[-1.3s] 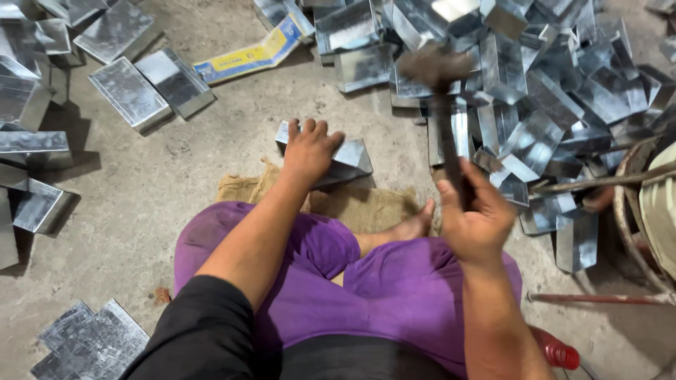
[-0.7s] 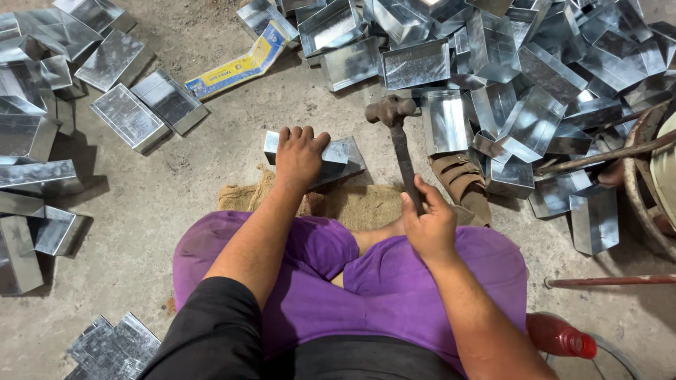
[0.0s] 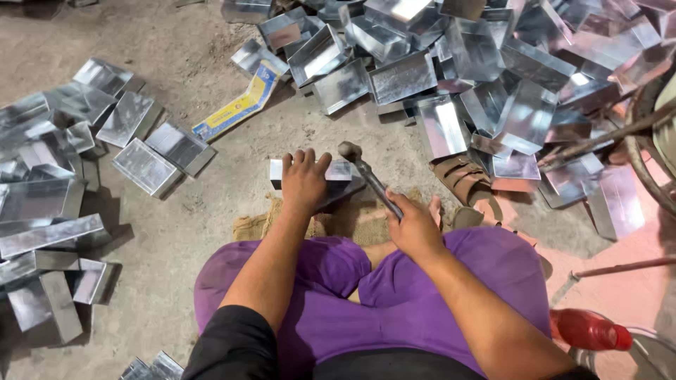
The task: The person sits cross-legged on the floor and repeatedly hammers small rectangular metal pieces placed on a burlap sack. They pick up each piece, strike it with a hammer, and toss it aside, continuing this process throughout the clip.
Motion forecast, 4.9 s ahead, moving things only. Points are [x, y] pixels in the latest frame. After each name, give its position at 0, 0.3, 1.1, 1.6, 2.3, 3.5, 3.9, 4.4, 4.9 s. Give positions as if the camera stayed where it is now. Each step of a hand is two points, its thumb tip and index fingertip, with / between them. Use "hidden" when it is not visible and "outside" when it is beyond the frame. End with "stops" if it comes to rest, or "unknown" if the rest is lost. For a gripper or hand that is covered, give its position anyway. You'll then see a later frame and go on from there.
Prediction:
ball-peen hammer: [370, 177] [392, 178] [373, 195] [549, 201] [375, 180] [377, 188] [378, 188] [385, 185] [410, 91]
rectangular sheet-metal box: [311, 174] [316, 183] [315, 181] [303, 199] [304, 195] [310, 179] [310, 180] [324, 163] [330, 166]
left hand: [318, 169]/[324, 161] [313, 170]/[316, 160] [325, 211]/[311, 156] [304, 185]/[282, 175] [314, 199]/[290, 163] [316, 205]/[301, 154] [322, 208]/[298, 157] [331, 198]/[302, 144] [329, 202]/[310, 147]
right hand: [389, 212]/[388, 192] [398, 211]/[405, 191] [390, 220]/[389, 202] [486, 212]/[508, 191] [393, 216]/[396, 196] [393, 217]/[396, 201] [396, 218]/[398, 204] [397, 214]/[400, 196] [404, 164]/[411, 147]

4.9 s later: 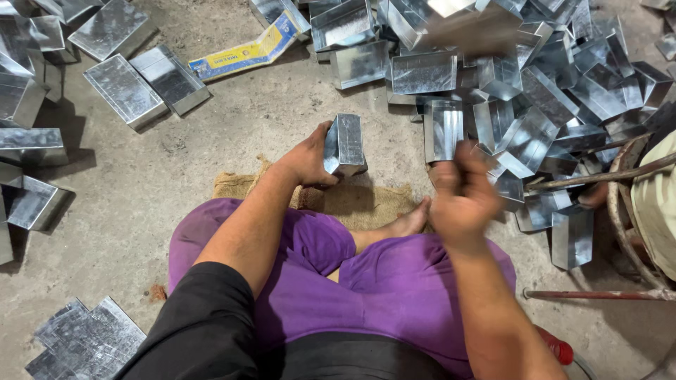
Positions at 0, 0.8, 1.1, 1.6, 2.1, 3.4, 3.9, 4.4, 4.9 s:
ball-peen hammer: [471, 90] [409, 164] [404, 153] [388, 154] [348, 183] [350, 178] [352, 182] [358, 181] [350, 174]
rectangular sheet-metal box: [344, 146] [318, 159] [311, 157] [308, 148] [305, 141] [302, 133] [301, 135] [302, 137] [293, 122]
left hand: [335, 182]/[328, 121] [321, 189]/[322, 129] [341, 155]/[319, 123] [287, 143]/[289, 134] [284, 134]/[280, 122] [283, 137]/[280, 130] [283, 132]/[279, 126] [283, 126]/[277, 121] [277, 118]/[270, 113]
right hand: [441, 161]/[454, 146] [409, 198]/[416, 180] [406, 194]/[415, 174] [394, 197]/[404, 177] [368, 213]/[368, 201] [370, 221]/[371, 208] [372, 224]/[375, 208] [369, 216]/[374, 195] [351, 216]/[358, 200]

